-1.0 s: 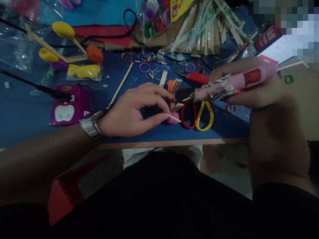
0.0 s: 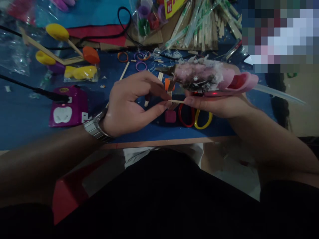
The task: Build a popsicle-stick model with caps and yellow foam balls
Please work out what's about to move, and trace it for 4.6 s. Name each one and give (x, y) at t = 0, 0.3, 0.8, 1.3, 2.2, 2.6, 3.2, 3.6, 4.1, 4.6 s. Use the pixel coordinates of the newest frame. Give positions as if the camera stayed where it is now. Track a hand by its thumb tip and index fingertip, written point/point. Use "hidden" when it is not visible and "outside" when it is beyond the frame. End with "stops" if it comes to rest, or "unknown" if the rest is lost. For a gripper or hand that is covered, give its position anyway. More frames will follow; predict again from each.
pink hot glue gun: (212, 78) (211, 80) (210, 80) (209, 81) (207, 82) (207, 82) (207, 82) (208, 82) (208, 81) hidden
right hand: (180, 105)/(177, 91) (180, 103)/(169, 80) (182, 102)/(169, 81) (180, 103)/(168, 85) (180, 105)/(173, 91) (178, 106)/(177, 93) (179, 107)/(173, 90) (179, 105)/(173, 91) (179, 106)/(180, 95) unknown

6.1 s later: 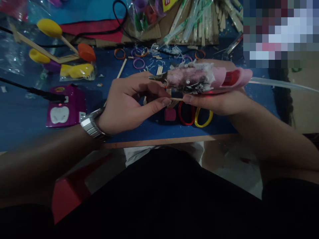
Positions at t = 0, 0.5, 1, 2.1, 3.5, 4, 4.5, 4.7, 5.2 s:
pink hot glue gun: (207, 78) (207, 78) (208, 77) (225, 45) (214, 18) outside (216, 31) (215, 33) (215, 35)
popsicle-stick model with pink and orange caps: (170, 100) (170, 100) (170, 100) (170, 99) (162, 97) (158, 95) (161, 90) (159, 87) (146, 73)
left hand: (172, 104)/(170, 100) (174, 109)/(170, 101) (172, 105)/(170, 100) (176, 113)/(171, 106) (171, 104)/(161, 103) (162, 101)/(158, 103) (156, 94)/(154, 98) (156, 88)/(152, 92) (141, 67)/(142, 74)
right hand: (179, 100)/(182, 94) (177, 102)/(186, 95) (178, 105)/(186, 92) (194, 86)/(200, 62) (194, 56)/(210, 43) (214, 26)/(215, 18) (218, 42)/(216, 26) (217, 44)/(215, 22) (209, 50)/(211, 28)

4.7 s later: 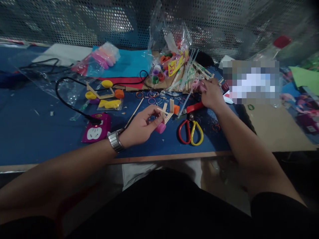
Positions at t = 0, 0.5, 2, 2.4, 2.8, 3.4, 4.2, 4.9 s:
popsicle-stick model with pink and orange caps: (167, 117) (161, 109) (149, 105) (157, 108) (159, 111) (160, 113) (160, 111) (158, 115)
left hand: (166, 118)/(163, 120) (160, 107)/(157, 109) (141, 101)/(140, 101) (163, 118)/(152, 107) (158, 119)/(154, 106) (156, 120)/(152, 113) (156, 115)/(150, 108) (156, 119)/(151, 117)
right hand: (201, 91)/(198, 80) (196, 94)/(196, 83) (160, 124)/(160, 126) (192, 99)/(187, 97) (199, 96)/(199, 83) (201, 95)/(197, 86) (199, 96)/(196, 86) (197, 96)/(194, 86)

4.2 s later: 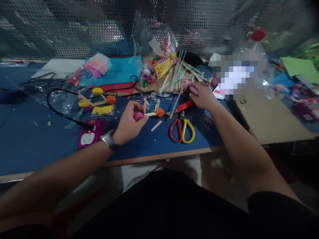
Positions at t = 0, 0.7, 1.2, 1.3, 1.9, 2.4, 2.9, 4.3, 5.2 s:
popsicle-stick model with pink and orange caps: (150, 112) (149, 117) (145, 117) (144, 116) (141, 114) (132, 108) (144, 109) (148, 107) (151, 107)
left hand: (147, 116)/(141, 110) (147, 121)/(142, 119) (142, 120)/(138, 118) (140, 121)/(136, 117) (140, 118)/(134, 114) (130, 113)/(123, 111) (141, 115)/(133, 112) (140, 112)/(137, 108) (146, 118)/(142, 110)

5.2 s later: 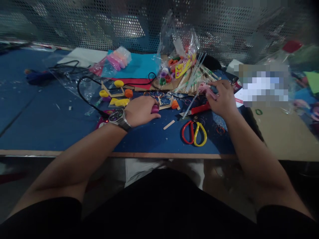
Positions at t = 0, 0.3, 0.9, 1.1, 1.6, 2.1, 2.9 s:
left hand: (158, 116)/(156, 107) (156, 112)/(153, 107) (154, 107)/(152, 106) (153, 107)/(153, 105) (153, 108)/(155, 105) (152, 107)/(155, 106) (156, 112)/(157, 105)
right hand: (206, 95)/(205, 85) (203, 93)/(200, 87) (203, 96)/(201, 89) (204, 97)/(201, 90) (203, 98)/(200, 92) stops

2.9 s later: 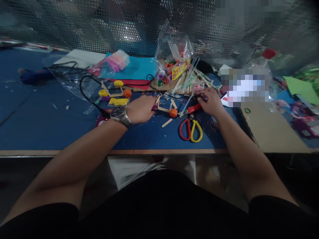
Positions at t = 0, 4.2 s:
right hand: (198, 98)/(195, 94) (160, 75)/(166, 93)

